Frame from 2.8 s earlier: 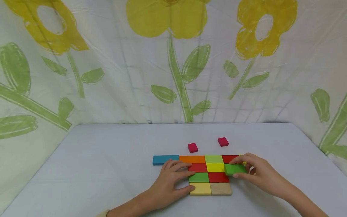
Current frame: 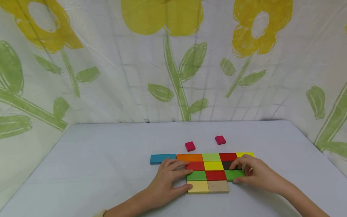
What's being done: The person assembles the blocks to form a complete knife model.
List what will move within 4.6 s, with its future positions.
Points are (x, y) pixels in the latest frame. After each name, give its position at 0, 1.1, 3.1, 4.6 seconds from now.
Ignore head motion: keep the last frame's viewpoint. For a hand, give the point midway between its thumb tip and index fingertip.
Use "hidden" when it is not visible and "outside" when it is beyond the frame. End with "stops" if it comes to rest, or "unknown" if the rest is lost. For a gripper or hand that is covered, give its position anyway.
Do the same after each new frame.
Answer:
small magenta square block: (220, 140) (220, 140) (235, 145) (246, 164)
right hand: (230, 177) (230, 151) (235, 147) (247, 166)

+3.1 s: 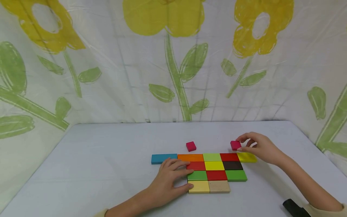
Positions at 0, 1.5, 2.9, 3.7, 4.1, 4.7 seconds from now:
small magenta square block: (236, 145) (247, 164) stops
right hand: (235, 147) (247, 166) (246, 167) (243, 161) (228, 151) (201, 143)

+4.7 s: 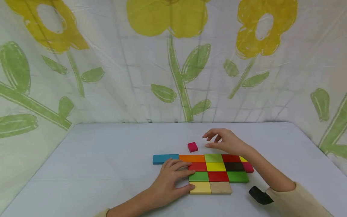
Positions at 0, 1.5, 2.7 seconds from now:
small magenta square block: (192, 147) (203, 147) (237, 183)
right hand: (202, 143) (202, 148) (237, 183)

